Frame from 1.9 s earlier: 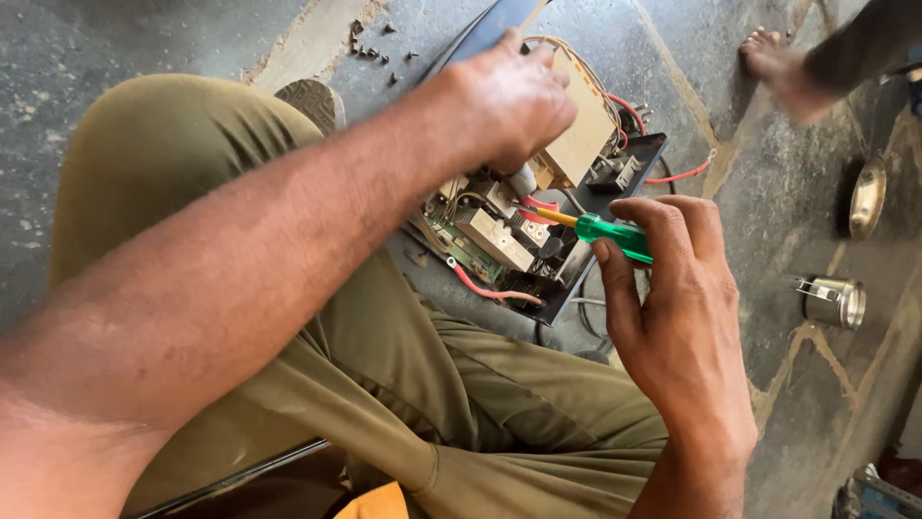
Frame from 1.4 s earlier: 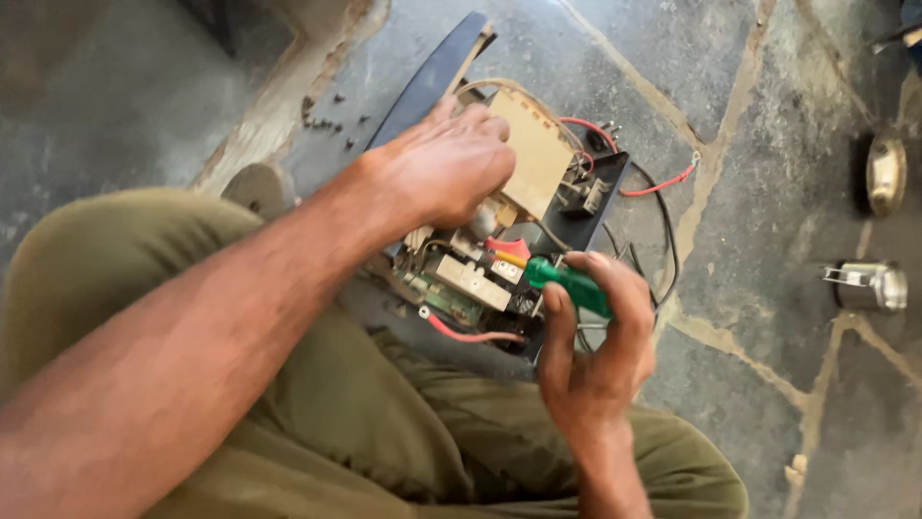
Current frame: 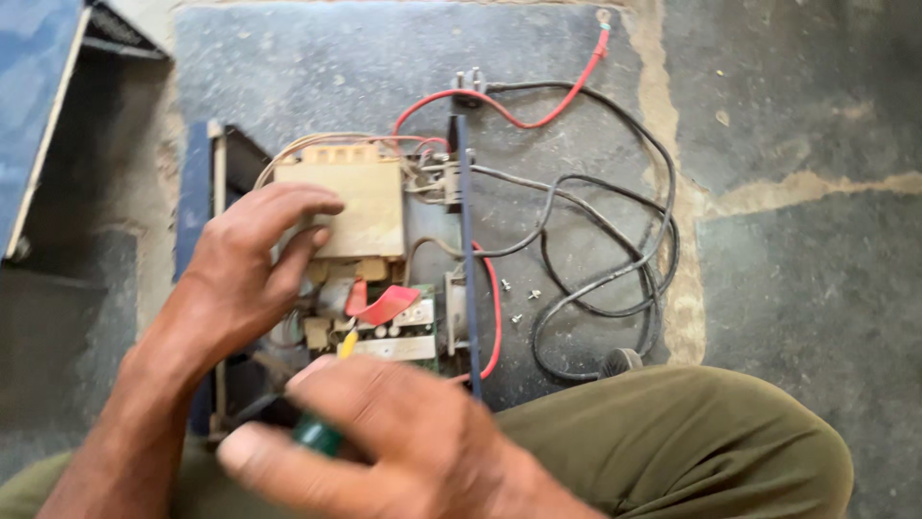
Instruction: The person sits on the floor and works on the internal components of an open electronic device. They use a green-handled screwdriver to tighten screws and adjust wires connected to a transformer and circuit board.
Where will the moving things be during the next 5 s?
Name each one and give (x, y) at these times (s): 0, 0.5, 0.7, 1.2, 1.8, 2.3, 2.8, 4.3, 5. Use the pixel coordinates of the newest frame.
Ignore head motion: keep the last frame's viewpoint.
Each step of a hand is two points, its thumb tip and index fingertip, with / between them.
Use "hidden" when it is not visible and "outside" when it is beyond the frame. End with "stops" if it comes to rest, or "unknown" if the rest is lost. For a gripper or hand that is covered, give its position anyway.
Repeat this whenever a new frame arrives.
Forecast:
green-handled screwdriver: (326, 418) (340, 353) (347, 343) (331, 348) (341, 341) (392, 307) (387, 315) (383, 303) (579, 148)
left hand: (317, 235)/(330, 204) (346, 223)/(356, 206) (363, 276)/(383, 241) (386, 337)/(405, 310) (392, 330)/(412, 313) (372, 307)/(390, 288) (357, 282)/(374, 265) (297, 235)/(267, 183) (336, 249)/(336, 214)
right hand: (309, 469)/(260, 441) (365, 346)/(341, 294) (381, 347)/(373, 272) (349, 359)/(365, 261) (347, 323)/(344, 287) (438, 316)/(372, 288) (371, 311)/(401, 286) (381, 311)/(435, 284) (575, 182)/(610, 182)

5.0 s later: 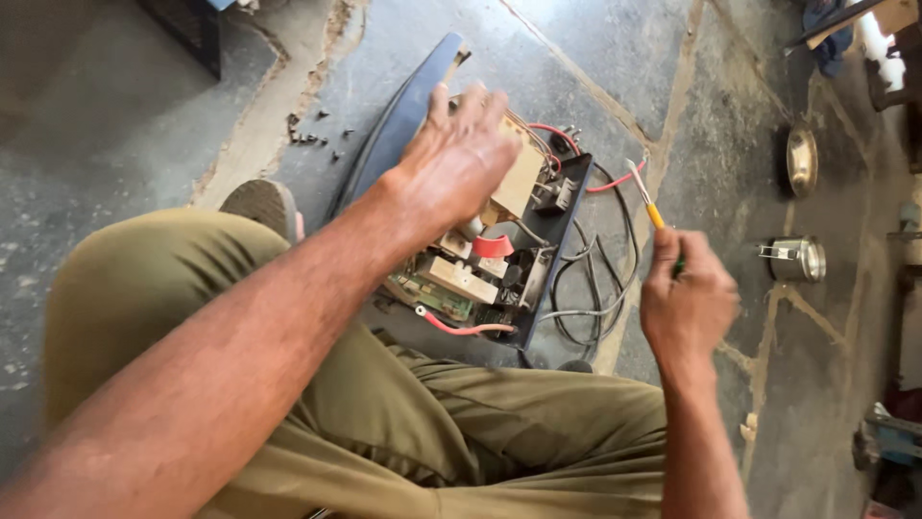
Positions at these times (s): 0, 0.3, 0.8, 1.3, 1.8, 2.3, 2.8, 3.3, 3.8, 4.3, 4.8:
green-handled screwdriver: (660, 223) (585, 262) (570, 301) (561, 318) (560, 322) (568, 301) (634, 297) (690, 266) (702, 273) (696, 269) (693, 266)
left hand: (469, 188)/(482, 163) (481, 250)/(484, 236) (477, 269)/(497, 244) (470, 258)/(492, 237) (449, 221)/(489, 169) (419, 184)/(458, 81) (409, 152)/(454, 95) (426, 207)/(431, 191) (395, 249)/(407, 235) stops
right hand: (651, 240)/(658, 252) (578, 272)/(592, 280) (563, 293)/(587, 298) (537, 298)/(543, 286) (530, 294)/(533, 275) (555, 303)/(581, 294) (642, 305)/(650, 301) (700, 278)/(692, 267) (712, 285)/(702, 276) (705, 281)/(696, 273) (703, 278)/(694, 270)

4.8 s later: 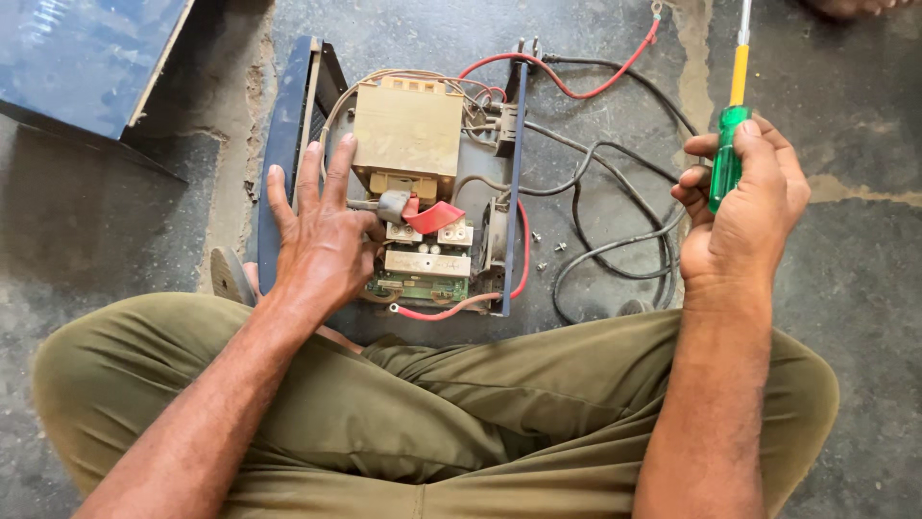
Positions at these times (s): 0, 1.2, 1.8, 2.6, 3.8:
green-handled screwdriver: (736, 115) (759, 171) (781, 241) (670, 111) (613, 235)
left hand: (366, 252)/(377, 240) (290, 45)/(252, 24) (291, 22)/(276, 19) (336, 79)/(311, 49) (411, 198)/(396, 173)
right hand: (754, 127)/(744, 120) (782, 164)/(768, 162) (812, 221)/(794, 215) (681, 132)/(727, 108) (668, 226)/(689, 223)

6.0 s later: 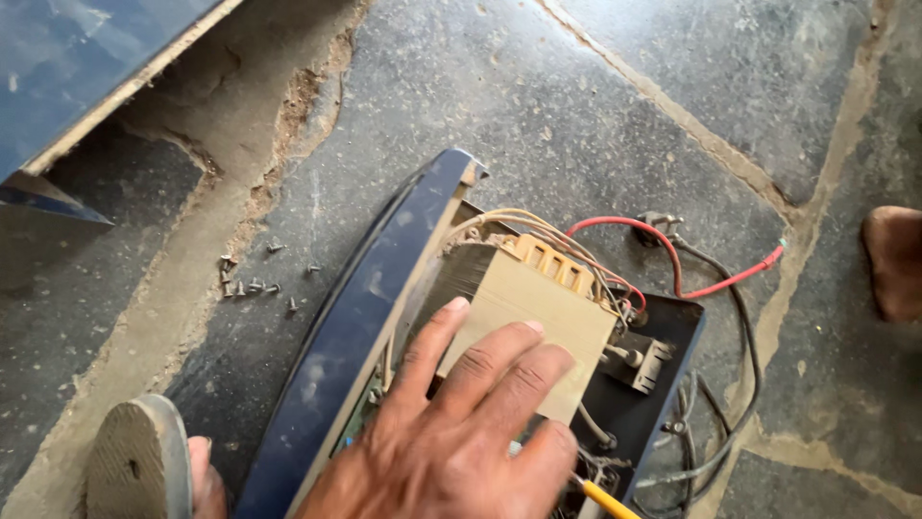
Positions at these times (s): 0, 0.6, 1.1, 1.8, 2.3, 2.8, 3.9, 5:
green-handled screwdriver: (611, 503) outside (609, 509) (579, 504) (572, 507) (565, 510) (532, 505) (555, 502)
left hand: (550, 457)/(530, 432) (530, 494)/(495, 486) (491, 485)/(480, 458) (514, 492)/(507, 445) (519, 493)/(511, 440) (515, 485)/(517, 427) (529, 492)/(519, 419) (506, 491)/(501, 443)
right hand: (770, 505)/(703, 478) outside/(757, 507) (715, 493)/(659, 477) (651, 478)/(622, 478) unknown

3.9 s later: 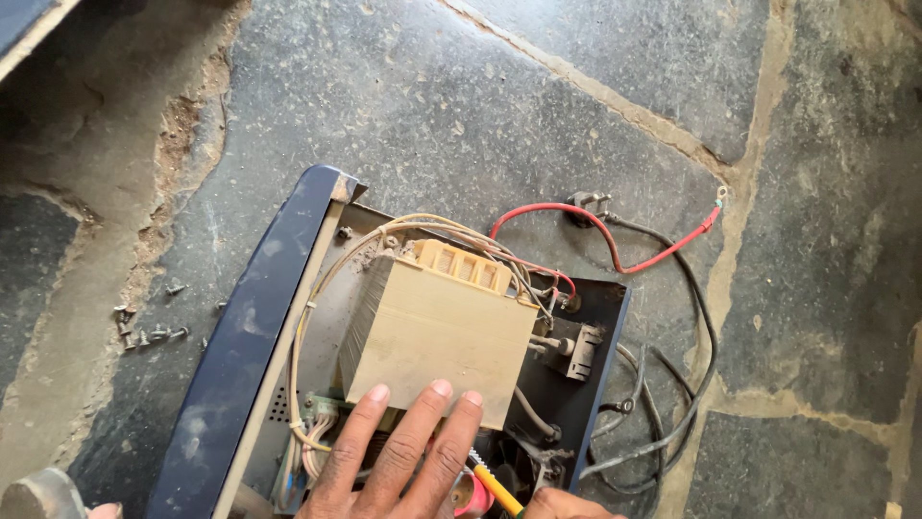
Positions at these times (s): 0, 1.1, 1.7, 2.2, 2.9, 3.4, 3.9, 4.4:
green-handled screwdriver: (507, 499) (509, 500) (499, 490) (493, 494) (502, 493) (503, 501) outside (704, 505)
left hand: (482, 495)/(466, 422) (461, 497)/(453, 448) (454, 493)/(451, 440) (459, 502)/(454, 452) (437, 499)/(424, 487) (432, 506)/(415, 489) outside/(439, 482) (488, 493)/(471, 464)
right hand: (545, 497)/(554, 515) outside outside outside outside outside outside outside/(754, 484)

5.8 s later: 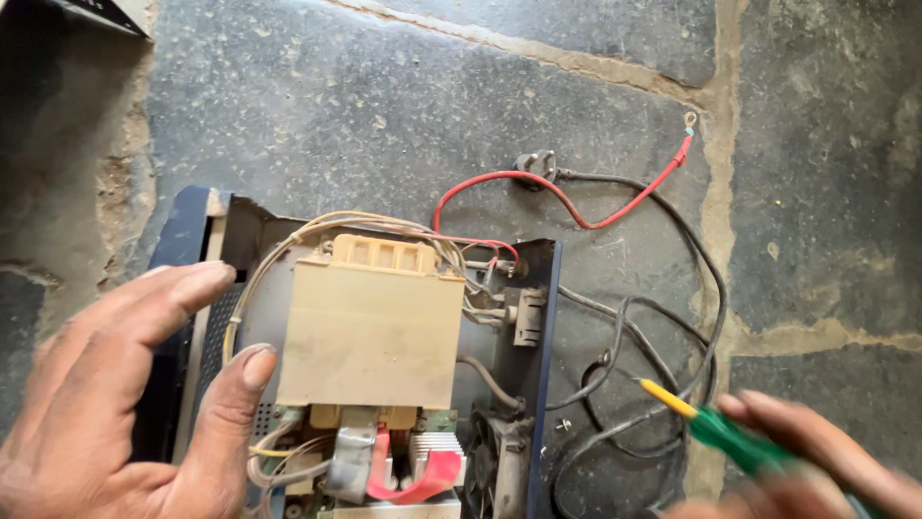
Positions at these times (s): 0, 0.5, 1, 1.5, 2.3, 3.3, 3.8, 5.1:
green-handled screwdriver: (706, 424) (540, 467) (523, 454) (515, 450) hidden hidden hidden hidden
left hand: (264, 341)/(209, 268) (286, 342)/(214, 258) (292, 351)/(226, 266) (285, 348)/(218, 266) (447, 452)/(471, 385) (454, 432)/(436, 425) (456, 429)/(429, 424) (413, 410)/(431, 367)
right hand: (813, 390)/(854, 372) (592, 480)/(585, 444) (574, 470)/(581, 444) (534, 451)/(575, 443) (458, 482)/(487, 459) (500, 476)/(506, 466) (482, 500)/(484, 483) (483, 492)/(501, 462)

